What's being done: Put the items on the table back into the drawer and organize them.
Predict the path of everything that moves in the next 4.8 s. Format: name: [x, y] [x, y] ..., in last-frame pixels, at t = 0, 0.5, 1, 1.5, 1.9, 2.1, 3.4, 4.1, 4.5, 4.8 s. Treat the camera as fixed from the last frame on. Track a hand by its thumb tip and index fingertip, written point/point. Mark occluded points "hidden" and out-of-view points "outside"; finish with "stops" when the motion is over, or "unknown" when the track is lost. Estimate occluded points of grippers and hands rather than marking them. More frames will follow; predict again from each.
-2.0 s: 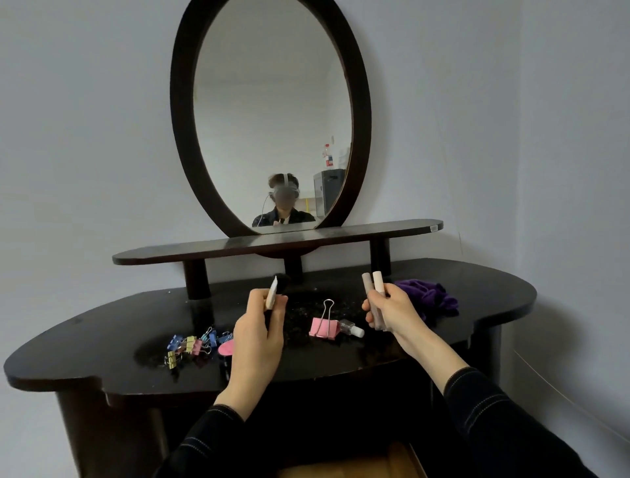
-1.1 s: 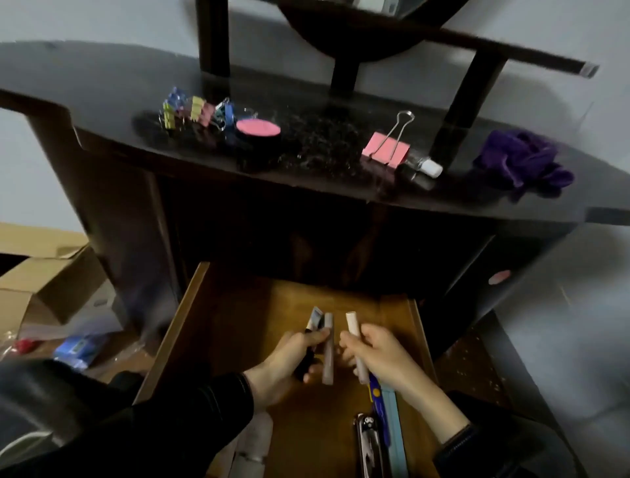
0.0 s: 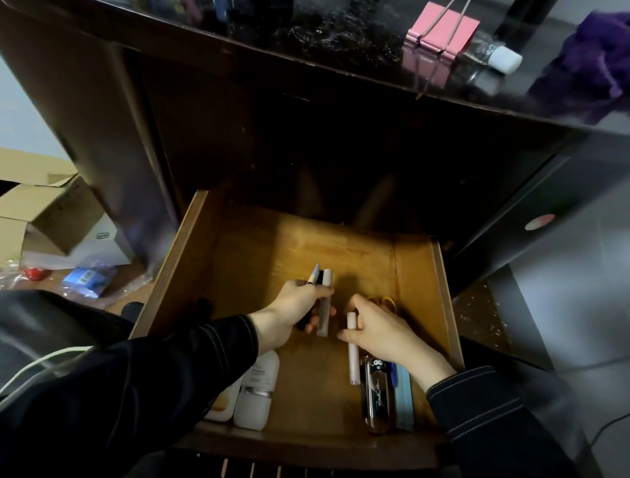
white cosmetic stick: [353, 348] [356, 366] [359, 394] stops
taupe cosmetic stick: [325, 303] [328, 309] [326, 305] [349, 303] [347, 345] [348, 354] [349, 394] stops
black makeup brush: hidden hidden hidden hidden [310, 293] [312, 294] [328, 302] [342, 295] [348, 311] [337, 351]
small tube with black cap: [312, 281] [316, 286] [314, 284] [328, 281] [308, 283] [310, 282] [324, 285] [326, 287] [308, 290] [310, 290]
left hand: [333, 288]/[327, 296] [335, 294]/[329, 302] [333, 293]/[328, 298] [353, 300]/[351, 300] [326, 288]/[321, 288] [325, 287]/[322, 289] [329, 292]/[344, 301] [336, 298]/[348, 304] [322, 289]/[328, 296] [323, 290]/[330, 297]
right hand: [335, 332]/[344, 313] [343, 342]/[350, 323] [343, 370]/[352, 352] [357, 282]/[354, 266] [337, 318]/[339, 311] [336, 330]/[343, 321] [353, 278]/[350, 276] [369, 271]/[370, 261] [360, 281]/[359, 273] [334, 313]/[335, 308]

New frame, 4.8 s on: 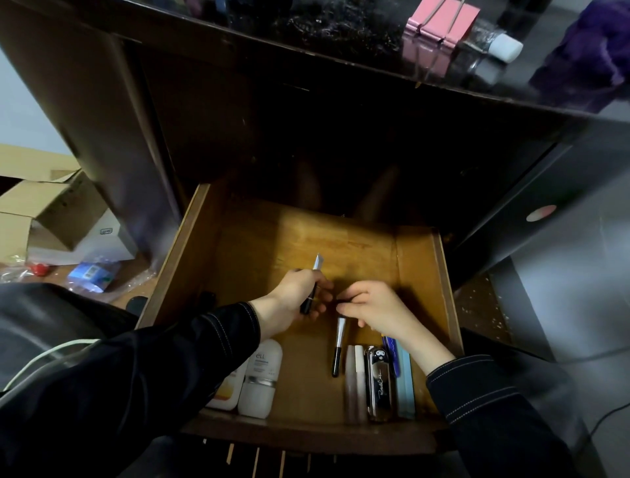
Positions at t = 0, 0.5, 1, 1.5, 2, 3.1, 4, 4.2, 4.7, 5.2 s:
black makeup brush: [339, 341] [341, 383] stops
small tube with black cap: [312, 282] [312, 281] [315, 278] [343, 287] [336, 262] [329, 341] [330, 390] stops
left hand: [325, 282]/[331, 289] [325, 283]/[331, 288] [319, 275]/[327, 280] [347, 292]/[350, 291] [339, 261]/[335, 264] [295, 298]/[306, 283] [299, 298]/[307, 283] [301, 298]/[308, 283] [303, 298]/[307, 282] [316, 263]/[318, 262]
right hand: [336, 305]/[336, 300] [335, 352]/[334, 340] [366, 267]/[362, 262] [360, 271]/[358, 262] [338, 289]/[336, 298] [328, 310]/[326, 301] [326, 354]/[331, 345] [325, 357]/[330, 347] [321, 367]/[328, 346] [341, 282]/[345, 285]

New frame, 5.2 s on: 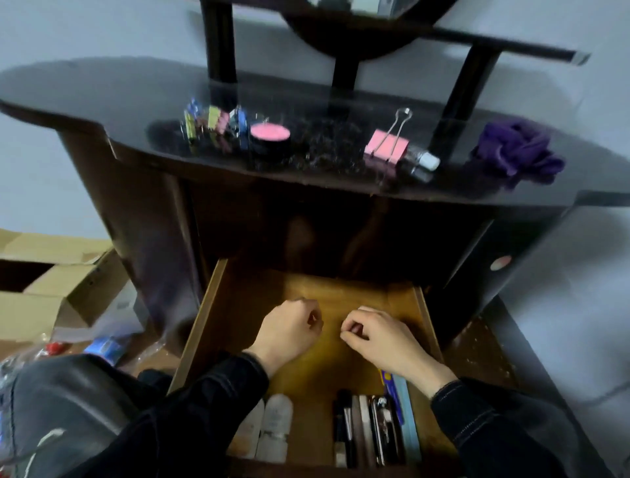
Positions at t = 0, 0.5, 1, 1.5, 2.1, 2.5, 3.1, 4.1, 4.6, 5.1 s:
round black jar with pink lid: [270, 139] [270, 139] [291, 136] [328, 132] [331, 134] stops
bunch of small colorful binder clips: [214, 120] [214, 120] [214, 120] [255, 120] [242, 96] [182, 78] [179, 77] [208, 90] [208, 84] [227, 87]
small teal binder clip: hidden hidden hidden hidden hidden hidden hidden [214, 44] [218, 45] [278, 69]
small teal binder clip: hidden hidden hidden hidden hidden hidden hidden hidden [223, 80] [243, 98]
left hand: [318, 318]/[319, 318] [275, 162]/[277, 163] [229, 129]/[218, 85] [280, 132]/[272, 121] [258, 102]/[258, 111] [182, 64]/[193, 70] [190, 70]/[195, 70] [206, 64]/[242, 66] [214, 53]/[244, 57] [263, 80]/[264, 81]
right hand: [340, 334]/[344, 336] [318, 154]/[322, 132] [274, 140]/[290, 108] [323, 118]/[336, 95] [300, 112]/[297, 96] [241, 115]/[264, 102] [244, 116]/[263, 114] [207, 19]/[214, 38] [221, 23]/[224, 30] [291, 65]/[284, 56]

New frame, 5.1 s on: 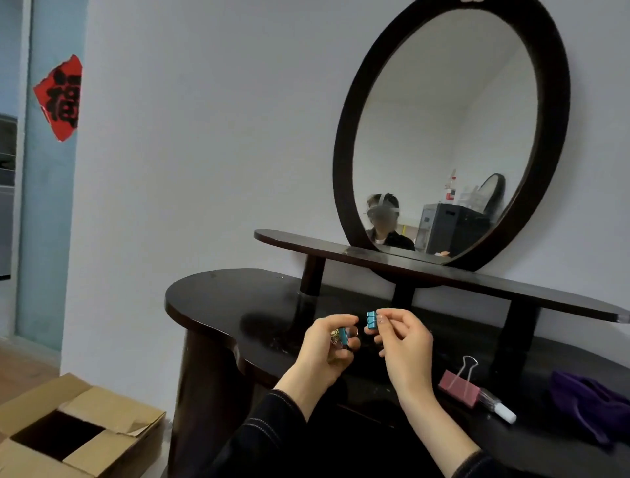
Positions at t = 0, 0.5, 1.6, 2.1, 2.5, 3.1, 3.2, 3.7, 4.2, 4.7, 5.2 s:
bunch of small colorful binder clips: [340, 337] [369, 369] outside outside outside outside outside outside outside outside outside
small teal binder clip: [371, 319] [395, 357] outside outside outside outside outside outside outside stops
small teal binder clip: [343, 336] [379, 371] outside outside outside outside outside outside outside outside outside
left hand: [359, 327]/[359, 326] [392, 353]/[396, 357] outside outside outside outside outside outside outside outside outside
right hand: [380, 317]/[377, 313] [401, 348]/[403, 345] outside outside outside outside outside outside outside outside outside

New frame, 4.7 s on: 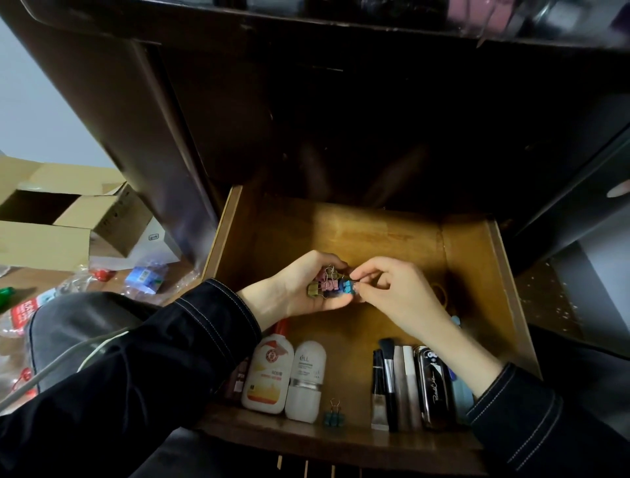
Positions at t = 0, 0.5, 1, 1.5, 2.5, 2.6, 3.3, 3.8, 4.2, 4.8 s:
small teal binder clip: [348, 287] [362, 283] [369, 284] [361, 368] [350, 421] stops
left hand: [349, 271]/[354, 278] [362, 277]/[364, 285] [364, 284]/[364, 289] [346, 271]/[344, 272] [347, 271]/[345, 272] [348, 271]/[346, 271] [347, 270]/[346, 271] [347, 268]/[347, 271] [344, 267]/[348, 282] [350, 269]/[352, 280]
right hand: [356, 286]/[352, 278] [368, 272]/[369, 260] [369, 260]/[365, 265] [361, 357]/[363, 363] [356, 401]/[354, 404] [354, 404]/[352, 406] [358, 402]/[366, 401] [354, 405]/[364, 405] [356, 271]/[355, 282] [356, 284]/[353, 280]

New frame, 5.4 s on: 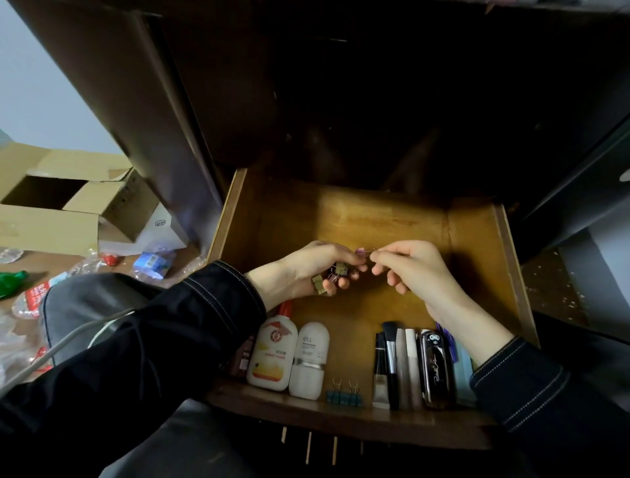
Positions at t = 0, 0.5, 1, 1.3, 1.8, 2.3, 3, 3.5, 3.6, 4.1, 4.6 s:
bunch of small colorful binder clips: [332, 276] [326, 263] [323, 259] [324, 259] [325, 262] [329, 275] [332, 274] [335, 271] [335, 269] [333, 257] [331, 259]
small pink binder clip: [362, 255] [353, 324] [336, 376] [335, 387] stops
small pink binder clip: hidden hidden hidden hidden hidden [333, 278] [342, 275] [348, 269] [349, 269] [361, 263] [355, 369]
left hand: [365, 263]/[365, 270] [333, 250]/[341, 253] [333, 246]/[340, 252] [333, 246]/[340, 252] [337, 248]/[343, 256] [348, 262]/[356, 271] [356, 264]/[358, 271] [357, 259]/[361, 269] [357, 258]/[360, 267] [349, 242]/[353, 252] [349, 250]/[349, 253]
right hand: [375, 255]/[370, 255] [353, 311]/[355, 317] [341, 362]/[342, 369] [344, 371]/[339, 376] [344, 306]/[343, 314] [347, 268]/[345, 269] [353, 267]/[350, 270] [360, 257]/[358, 262] [360, 258]/[357, 266] [370, 251]/[372, 263] [354, 355]/[359, 360]

